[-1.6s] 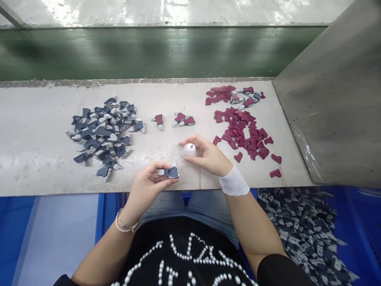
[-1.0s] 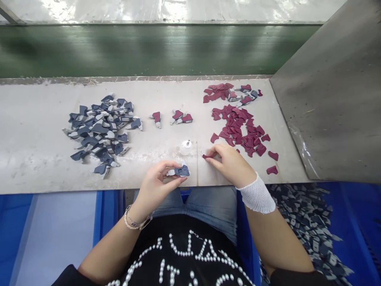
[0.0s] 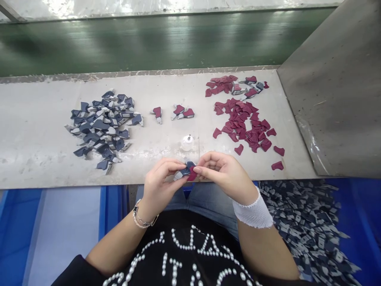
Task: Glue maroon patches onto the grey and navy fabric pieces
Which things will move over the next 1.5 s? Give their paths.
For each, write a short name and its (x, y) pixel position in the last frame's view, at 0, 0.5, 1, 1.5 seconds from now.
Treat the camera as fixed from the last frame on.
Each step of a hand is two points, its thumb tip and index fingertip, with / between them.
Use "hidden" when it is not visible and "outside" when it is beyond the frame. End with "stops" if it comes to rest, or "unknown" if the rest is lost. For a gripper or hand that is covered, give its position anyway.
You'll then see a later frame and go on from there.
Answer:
maroon patch: (192, 173) (187, 171) (187, 179) (187, 179)
left hand: (188, 176)/(186, 168) (189, 176)/(185, 169) (190, 186)/(186, 177) (189, 184)/(186, 176)
right hand: (193, 169)/(198, 169) (190, 164)/(196, 165) (191, 171)/(188, 175) (191, 168)/(188, 177)

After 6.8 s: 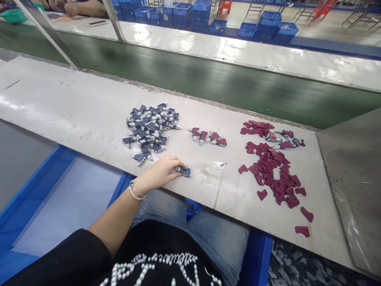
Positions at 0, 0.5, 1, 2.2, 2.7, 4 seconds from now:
clear plastic glue bottle: (214, 169) (214, 169) (214, 169) (278, 225) (252, 221) (246, 223)
grey and navy fabric piece: (184, 171) (184, 168) (186, 164) (203, 187) (210, 195) (209, 198)
left hand: (182, 173)/(187, 170) (183, 171)/(185, 167) (186, 168)/(185, 164) (213, 203)/(208, 185) (215, 211)/(215, 193) (213, 214)/(216, 198)

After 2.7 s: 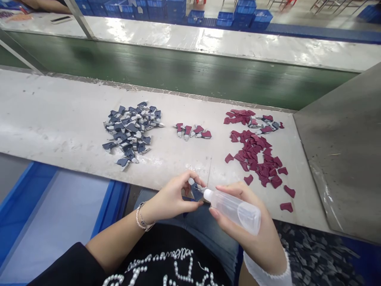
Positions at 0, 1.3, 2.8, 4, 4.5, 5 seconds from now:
clear plastic glue bottle: (235, 210) (229, 213) (230, 218) (234, 212) (250, 203) (206, 163)
grey and navy fabric piece: (197, 190) (196, 193) (197, 194) (195, 189) (190, 183) (177, 176)
left hand: (203, 205)/(201, 187) (201, 208)/(203, 191) (203, 208)/(204, 193) (204, 201)/(200, 186) (200, 197)/(193, 179) (185, 184)/(177, 173)
right hand: (213, 204)/(217, 193) (207, 206)/(210, 199) (207, 213)/(209, 207) (209, 206)/(213, 199) (223, 200)/(230, 186) (201, 168)/(204, 154)

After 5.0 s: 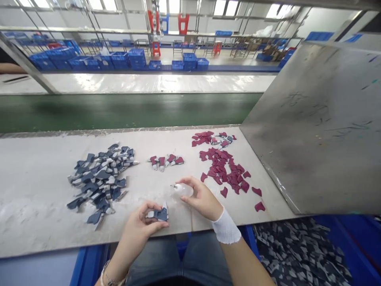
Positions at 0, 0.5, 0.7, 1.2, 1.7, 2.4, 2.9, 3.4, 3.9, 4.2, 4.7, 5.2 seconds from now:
grey and navy fabric piece: (159, 214) (167, 215) (173, 215) (176, 218) (181, 217) (182, 218) (180, 221) (179, 219) (183, 215) (183, 222) (183, 224) (180, 223)
maroon patch: (204, 177) (204, 176) (203, 178) (208, 196) (190, 222) (186, 218) (183, 222) (181, 221) (181, 221) hidden hidden hidden
left hand: (168, 220)/(159, 210) (172, 219)/(168, 210) (178, 220)/(174, 211) (183, 222)/(174, 217) (184, 222)/(179, 216) (187, 223)/(180, 219) (188, 229)/(181, 223) (186, 227)/(179, 221) (186, 222)/(183, 214) (189, 229)/(182, 227) (188, 233)/(185, 231) (184, 233)/(180, 230)
right hand: (180, 197)/(179, 182) (205, 180)/(202, 172) (201, 176)/(204, 175) (206, 191)/(207, 194) (192, 221)/(194, 218) (186, 221)/(196, 218) (186, 217)/(186, 214) (185, 214)/(182, 216) (190, 220)/(182, 216) (191, 226)/(182, 228) (191, 227)/(182, 226) (186, 227)/(179, 225)

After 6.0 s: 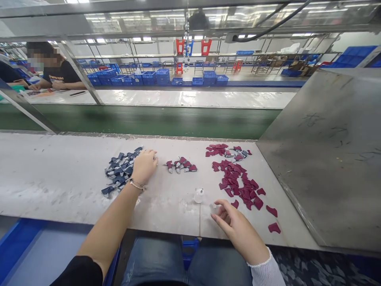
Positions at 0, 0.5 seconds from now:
left hand: (159, 157)/(159, 154) (153, 161)/(152, 160)
right hand: (213, 211)/(213, 205) (197, 199)/(195, 191)

